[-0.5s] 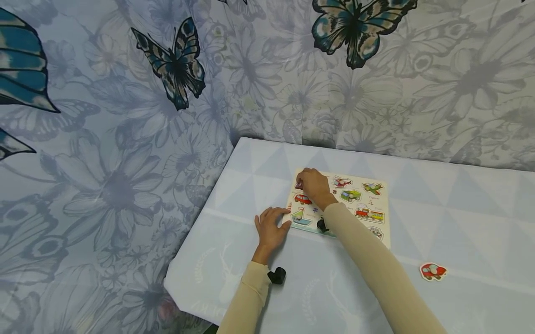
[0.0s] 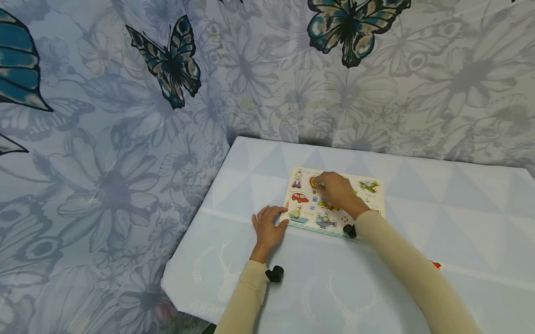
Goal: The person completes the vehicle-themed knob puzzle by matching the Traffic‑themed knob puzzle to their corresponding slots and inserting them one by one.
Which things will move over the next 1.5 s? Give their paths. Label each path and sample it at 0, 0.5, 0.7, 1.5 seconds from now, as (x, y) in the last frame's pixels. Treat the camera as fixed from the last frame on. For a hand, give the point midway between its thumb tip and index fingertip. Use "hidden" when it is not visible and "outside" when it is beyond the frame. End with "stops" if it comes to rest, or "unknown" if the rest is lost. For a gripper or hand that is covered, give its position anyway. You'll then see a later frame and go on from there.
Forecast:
right hand: (315, 186) (366, 205) (385, 218) (424, 266)

